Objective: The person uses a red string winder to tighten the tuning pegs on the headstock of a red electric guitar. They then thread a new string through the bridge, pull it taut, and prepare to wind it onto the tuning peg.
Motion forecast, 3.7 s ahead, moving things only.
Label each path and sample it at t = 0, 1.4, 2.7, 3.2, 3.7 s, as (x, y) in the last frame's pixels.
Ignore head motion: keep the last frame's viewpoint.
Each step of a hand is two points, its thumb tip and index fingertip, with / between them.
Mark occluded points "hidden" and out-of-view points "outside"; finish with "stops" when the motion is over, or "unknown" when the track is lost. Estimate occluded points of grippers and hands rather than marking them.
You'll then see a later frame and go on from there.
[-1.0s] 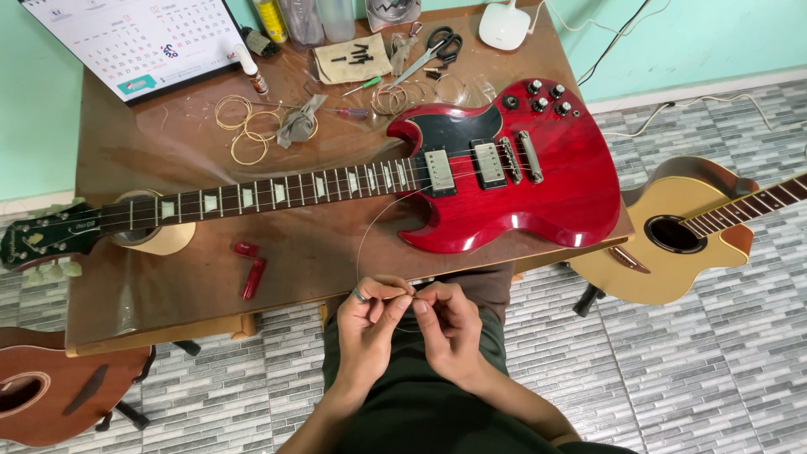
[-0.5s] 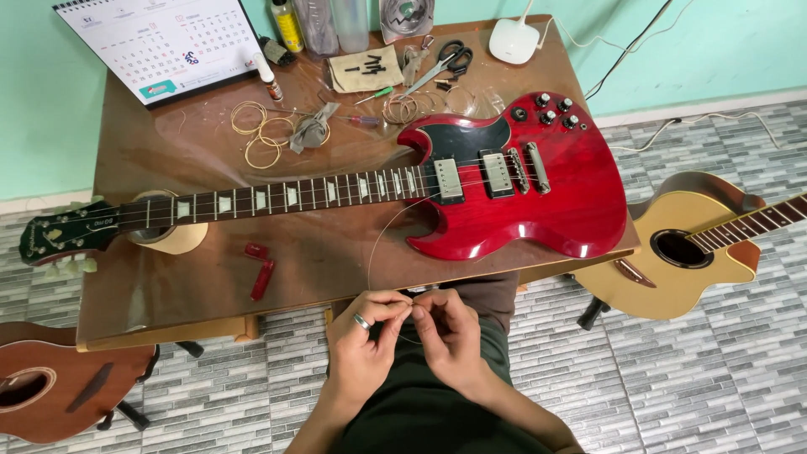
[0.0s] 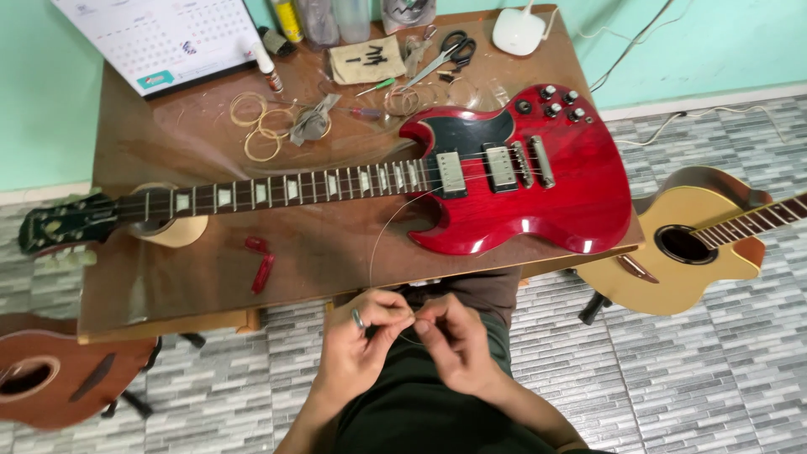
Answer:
thin metal guitar string: (371, 262) (376, 257) (401, 225) (400, 236) (379, 212)
left hand: (405, 316)/(405, 320) (423, 308)/(418, 303) unknown
right hand: (420, 322)/(424, 324) (438, 311)/(426, 308) (465, 201)/(484, 182) (524, 169)/(522, 160) (556, 179)/(554, 171)

